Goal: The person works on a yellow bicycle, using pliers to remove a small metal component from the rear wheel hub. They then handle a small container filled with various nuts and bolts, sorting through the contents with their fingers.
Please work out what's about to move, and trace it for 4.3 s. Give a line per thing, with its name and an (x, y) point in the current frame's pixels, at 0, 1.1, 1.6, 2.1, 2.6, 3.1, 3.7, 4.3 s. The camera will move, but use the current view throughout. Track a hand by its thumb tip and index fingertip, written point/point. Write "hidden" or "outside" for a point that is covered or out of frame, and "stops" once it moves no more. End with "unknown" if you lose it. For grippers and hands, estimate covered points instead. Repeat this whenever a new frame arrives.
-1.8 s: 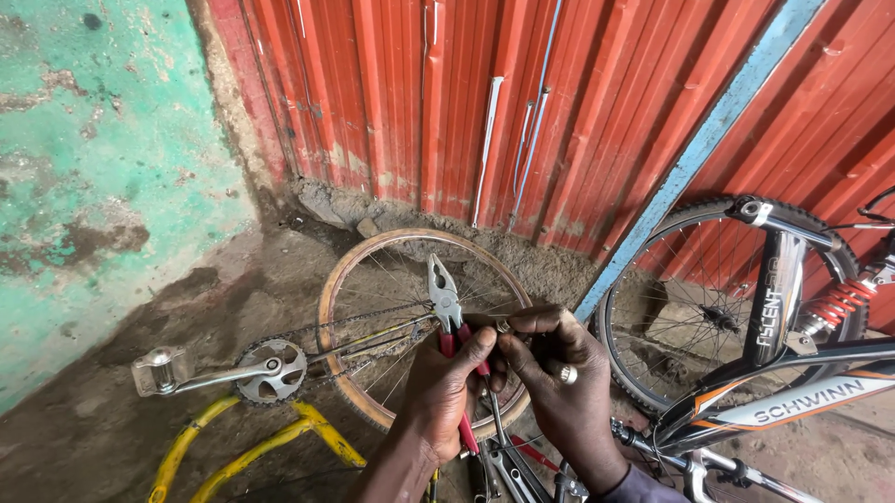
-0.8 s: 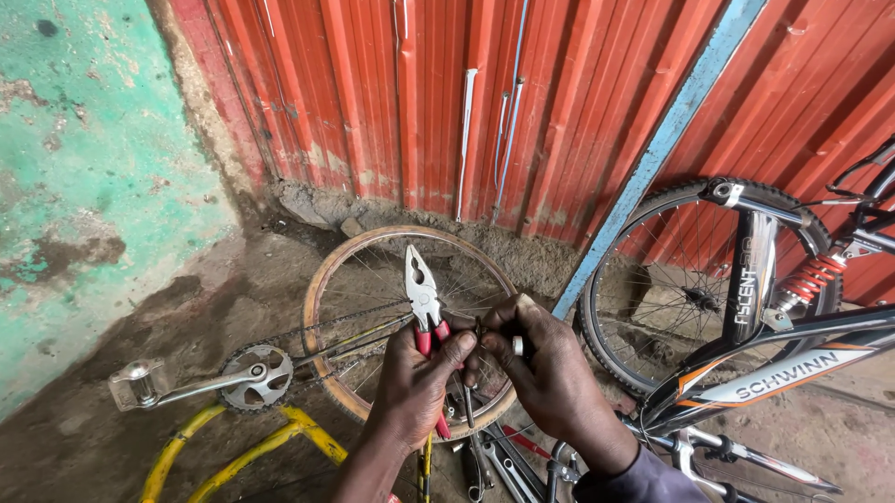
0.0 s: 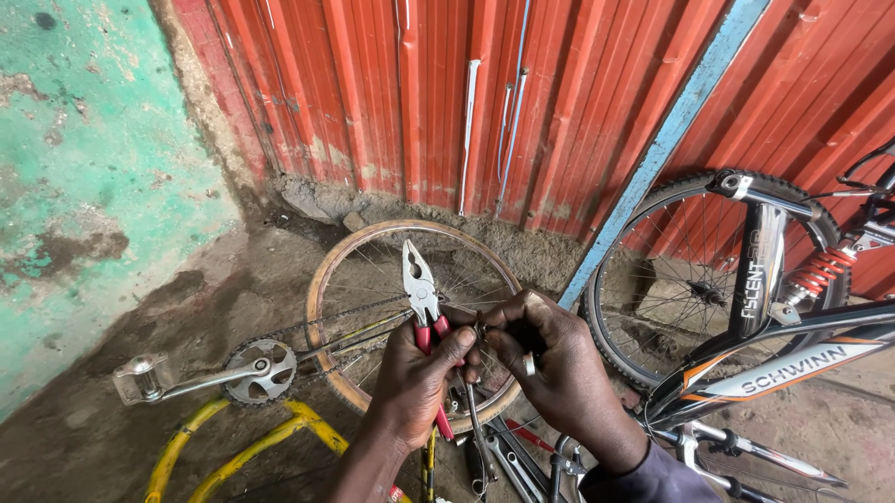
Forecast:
red-handled pliers: (425, 307) (434, 309) (430, 313) (468, 314) (455, 337) (516, 449) (543, 469) (564, 475)
silver combination wrench: (529, 363) (543, 332) (563, 291) (539, 342) (622, 357) (600, 431) (583, 486) outside
flat screwdriver: (470, 402) (466, 393) (487, 371) (496, 409) (477, 427) hidden hidden hidden
left hand: (470, 340)/(468, 331) (476, 342)/(474, 331) (460, 310)/(462, 314) (507, 335)/(503, 336) (457, 333)/(481, 342) (519, 457)/(495, 449) (563, 477)/(546, 497) (580, 481)/outside
right hand: (496, 343)/(494, 331) (506, 325)/(509, 334) (544, 290)/(527, 322) (509, 353)/(519, 335) (597, 370)/(598, 362) (596, 502)/outside (577, 495)/(579, 490) outside/(627, 496)

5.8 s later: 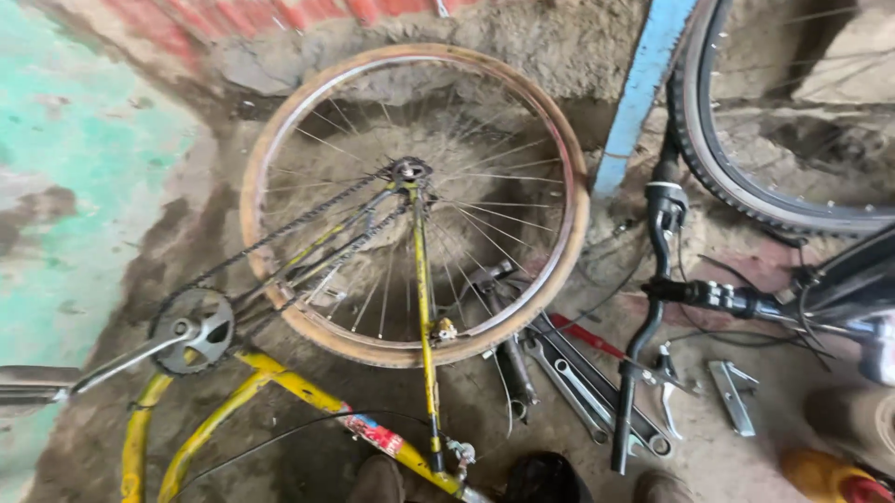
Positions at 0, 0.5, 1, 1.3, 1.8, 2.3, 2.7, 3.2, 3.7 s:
red-handled pliers: hidden hidden (747, 443) outside outside outside outside outside outside
silver combination wrench: hidden hidden (800, 488) outside outside outside outside outside outside

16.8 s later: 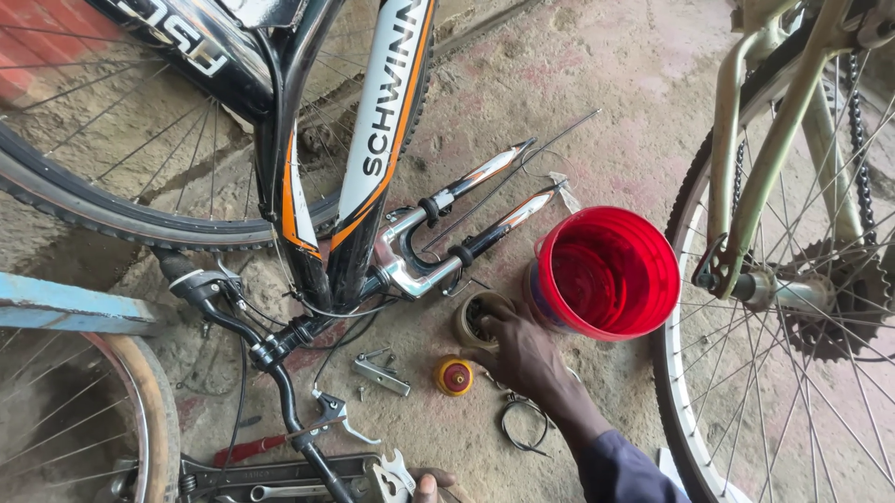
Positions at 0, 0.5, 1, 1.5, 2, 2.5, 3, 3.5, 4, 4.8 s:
right hand: (460, 356)/(481, 330) (469, 331)/(512, 291) unknown

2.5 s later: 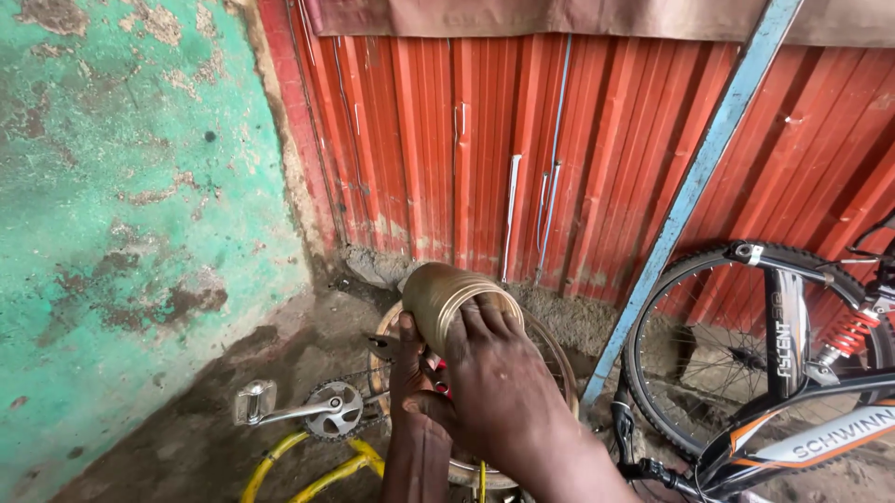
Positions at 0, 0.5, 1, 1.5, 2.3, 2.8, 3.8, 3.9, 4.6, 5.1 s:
red-handled pliers: (413, 358) (423, 362) (451, 391) (455, 394) (444, 382) (446, 390) (448, 399) (448, 398) (438, 411) (442, 396)
silver combination wrench: (438, 379) (438, 377) (447, 396) (444, 395) (455, 403) (453, 408) (444, 402) (445, 401) (434, 405) (436, 398)
tan jar of nuts and bolts: (459, 310) (460, 310) (472, 333) (470, 334) (490, 342) (482, 342) (474, 342) (476, 341) (478, 348) (483, 329)
left hand: (396, 316)/(431, 307) (404, 319)/(443, 315) (415, 328)/(447, 322) (413, 324)/(454, 320) (425, 330)/(461, 330) (424, 332)/(458, 333) (419, 334)/(457, 330) (420, 333)/(456, 330) (422, 336)/(458, 341) (408, 340)/(439, 329)
right hand: (409, 407)/(458, 314) (457, 388)/(452, 342) (522, 361)/(526, 349) (521, 361)/(528, 344) (475, 421)/(487, 383) (471, 405)/(483, 393) (484, 396)/(536, 317) (480, 403)/(538, 329) (477, 419)/(491, 281) (466, 368)/(531, 297)

